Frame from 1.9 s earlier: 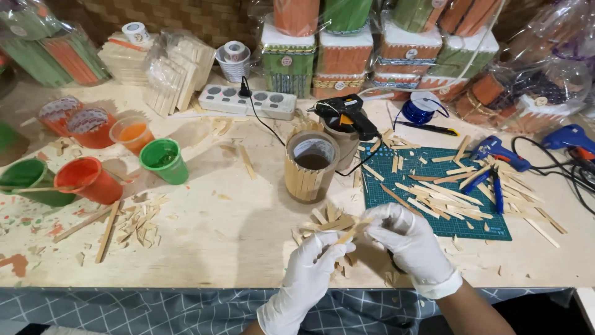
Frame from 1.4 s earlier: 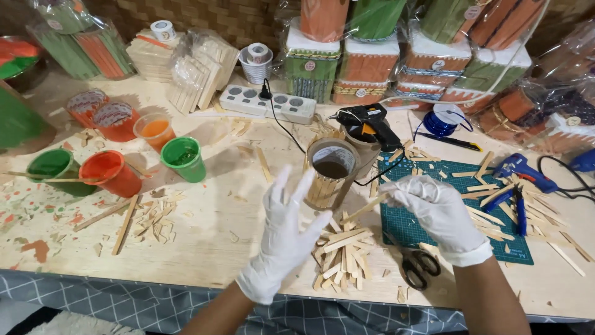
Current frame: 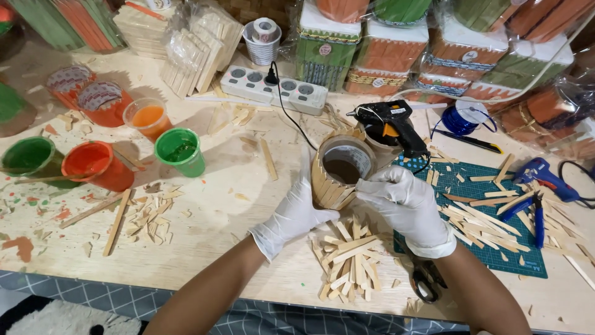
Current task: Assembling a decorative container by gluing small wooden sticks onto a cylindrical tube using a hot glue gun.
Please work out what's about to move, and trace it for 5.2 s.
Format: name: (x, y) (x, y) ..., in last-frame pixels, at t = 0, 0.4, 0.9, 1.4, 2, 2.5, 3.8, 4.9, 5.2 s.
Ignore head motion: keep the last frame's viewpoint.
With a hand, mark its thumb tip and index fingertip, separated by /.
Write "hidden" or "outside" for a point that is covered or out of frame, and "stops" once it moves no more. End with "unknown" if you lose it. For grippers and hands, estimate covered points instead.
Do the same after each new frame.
black hot glue gun: (390, 122) (390, 122) (390, 122) (390, 122) (390, 122) (390, 122) (390, 122) (372, 152) (369, 154)
pointed wooden stick: (346, 200) (346, 198) (345, 198) (345, 197) (349, 195) (348, 196) (338, 184) (328, 168) (327, 171)
left hand: (347, 217)/(319, 149) (344, 214)/(308, 153) (344, 214)/(309, 151) (342, 216)/(308, 152) (344, 213)/(310, 153) (345, 211)/(309, 152) (335, 219)/(345, 213) (321, 199)/(326, 202) (323, 200)/(325, 205)
right hand: (362, 191)/(366, 183) (354, 186)/(362, 180) (353, 188)/(364, 179) (352, 189)/(366, 180) (367, 184)/(365, 176) (354, 188)/(355, 182) (386, 135)/(424, 113) (374, 173)/(397, 138) (373, 173)/(391, 138)

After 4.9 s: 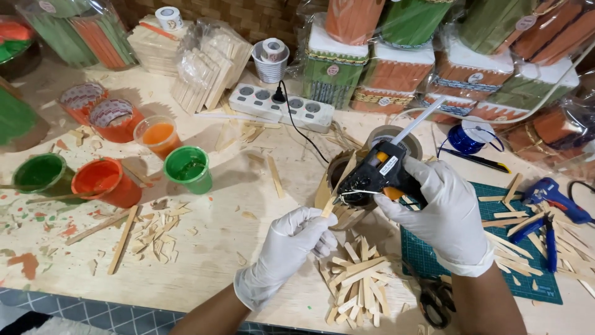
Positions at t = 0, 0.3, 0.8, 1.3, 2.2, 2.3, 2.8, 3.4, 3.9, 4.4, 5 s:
black hot glue gun: (381, 172) (378, 174) (379, 172) (384, 170) (420, 142) (437, 125) (398, 143) stops
pointed wooden stick: (337, 188) (337, 190) (338, 189) (338, 188) (340, 187) (340, 187) (350, 196) (368, 230) (369, 220) (362, 218) (358, 218)
left hand: (330, 219)/(335, 222) (332, 220)/(334, 225) (330, 221)/(333, 223) (328, 222)/(334, 222) (330, 222)/(334, 221) (330, 223)/(334, 222) (329, 225)/(342, 226) (339, 244)/(346, 257) (341, 232)/(303, 170) (347, 237)/(314, 177) (355, 231)/(313, 178)
right hand: (383, 193)/(407, 160) (382, 194)/(401, 160) (385, 190)/(404, 157) (393, 185)/(413, 155) (423, 149)/(456, 131) (429, 148)/(456, 126) (415, 152)/(423, 136) (407, 215)/(409, 211) (387, 200)/(396, 204) (375, 202)/(381, 206) (373, 206)/(377, 205)

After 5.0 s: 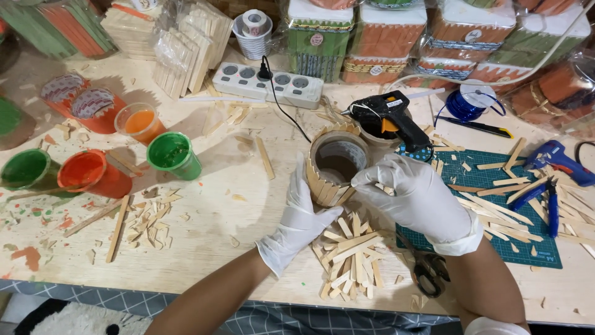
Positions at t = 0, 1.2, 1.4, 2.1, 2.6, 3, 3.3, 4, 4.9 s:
left hand: (347, 208)/(302, 156) (345, 206)/(301, 156) (347, 207)/(301, 157) (308, 205)/(278, 169) (330, 243)/(338, 246) (330, 246)/(353, 227) (327, 253)/(351, 234) (347, 236)/(347, 231) (355, 246)/(341, 230)
right hand: (359, 182)/(362, 181) (354, 186)/(352, 186) (351, 199)/(356, 184) (422, 192)/(427, 168) (474, 184)/(504, 169) (486, 181)/(501, 170) (485, 182)/(497, 170) (488, 175)/(503, 170) (482, 174)/(488, 161)

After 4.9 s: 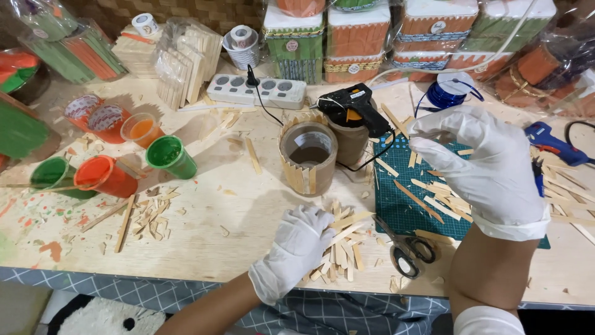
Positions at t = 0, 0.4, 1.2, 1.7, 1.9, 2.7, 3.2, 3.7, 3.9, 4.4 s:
black hot glue gun: (351, 105) (351, 105) (377, 113) (351, 160) (350, 163) (352, 162) (357, 152) (356, 158) (355, 158) (355, 163)
pointed wooden stick: hidden (306, 199) (319, 197) (314, 194) (314, 194) (313, 196) (311, 198) (314, 196) (315, 197) (310, 195)
left hand: (333, 231)/(320, 216) (305, 228)/(305, 220) (316, 221)/(323, 211) (312, 223)/(320, 209) (310, 224)/(315, 214) (307, 225)/(312, 214) (305, 225)/(317, 214) (307, 226)/(317, 214) (309, 226)/(318, 216) (305, 223)/(316, 212)
right hand: (410, 143)/(416, 132) (338, 120)/(368, 93) (382, 139)/(395, 103) (372, 184)/(377, 144) (374, 188)/(372, 142) (384, 188)/(380, 144) (388, 177)/(391, 137) (380, 187)/(388, 137) (380, 184)/(386, 139) (387, 189)/(387, 145)

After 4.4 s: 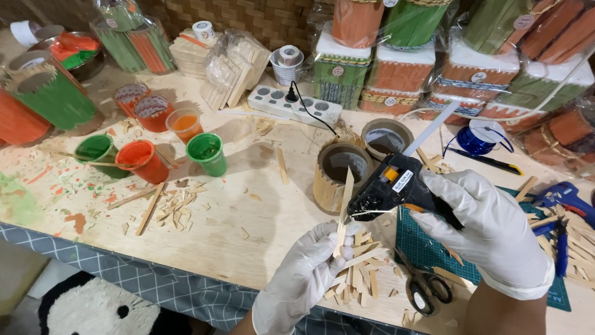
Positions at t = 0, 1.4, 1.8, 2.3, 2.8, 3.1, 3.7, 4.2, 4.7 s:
black hot glue gun: (394, 186) (431, 120) (390, 135) (388, 136) (381, 132) stops
pointed wooden stick: (344, 210) (343, 215) (338, 211) (335, 212) (337, 212) (349, 215) (368, 210) (346, 203) (343, 201)
left hand: (335, 236)/(347, 227) (339, 244)/(349, 234) (338, 238)/(337, 234) (337, 236)/(338, 232) (338, 238)/(340, 232) (346, 247)/(344, 233) (342, 233)/(319, 199) (341, 227)/(302, 178) (351, 214)/(312, 172)
right hand: (421, 217)/(430, 174) (425, 147)/(449, 124) (395, 145)/(409, 134) (397, 160)/(418, 135) (366, 161)/(406, 145) (389, 194)/(386, 176) (396, 197)/(394, 188) (361, 186)/(351, 190) (357, 186)/(348, 185)

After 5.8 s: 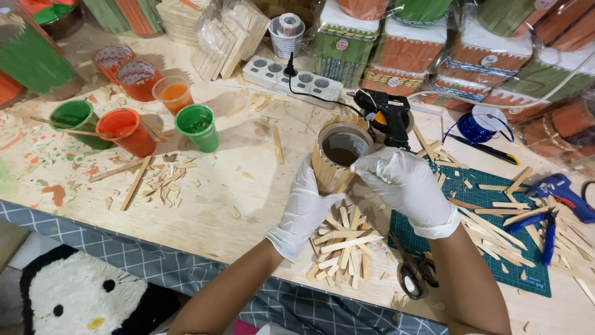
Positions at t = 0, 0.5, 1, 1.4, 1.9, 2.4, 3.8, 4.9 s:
orange-tinted wooden stick: hidden hidden (235, 220) (235, 220) (235, 220) (259, 214) (336, 224) (285, 207)
left hand: (348, 195)/(312, 151) (347, 196)/(311, 153) (349, 194)/(312, 150) (349, 194)/(312, 150) (351, 196)/(312, 152) (247, 221)/(248, 212) (297, 237)/(263, 214) (255, 232)/(260, 204)
right hand: (364, 166)/(355, 165) (360, 167)/(354, 166) (366, 166)/(365, 149) (355, 183)/(353, 167) (353, 184)/(352, 166) (354, 190)/(353, 159) (392, 227)/(401, 222) (480, 155)/(484, 148)

